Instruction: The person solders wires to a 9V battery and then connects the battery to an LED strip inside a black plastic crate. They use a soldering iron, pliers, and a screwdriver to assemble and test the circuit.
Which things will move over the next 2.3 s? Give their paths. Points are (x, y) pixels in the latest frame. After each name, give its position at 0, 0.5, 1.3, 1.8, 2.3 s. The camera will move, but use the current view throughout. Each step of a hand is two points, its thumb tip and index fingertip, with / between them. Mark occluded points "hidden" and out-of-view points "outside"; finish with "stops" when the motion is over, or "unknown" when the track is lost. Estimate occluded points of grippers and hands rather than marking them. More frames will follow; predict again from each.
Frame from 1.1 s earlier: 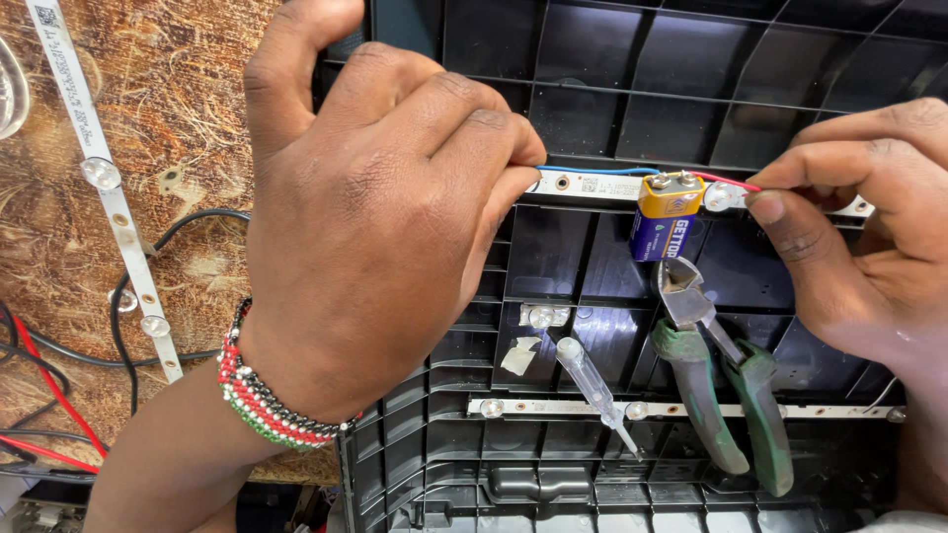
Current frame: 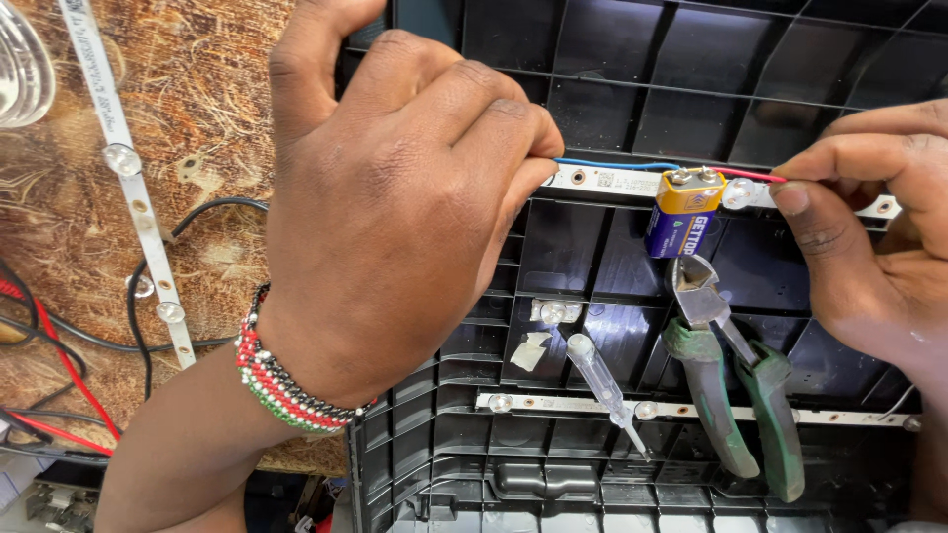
left hand: (559, 123)/(515, 155) (543, 106)/(507, 165) (553, 123)/(518, 151) (605, 157)/(585, 175) (594, 144)/(560, 171)

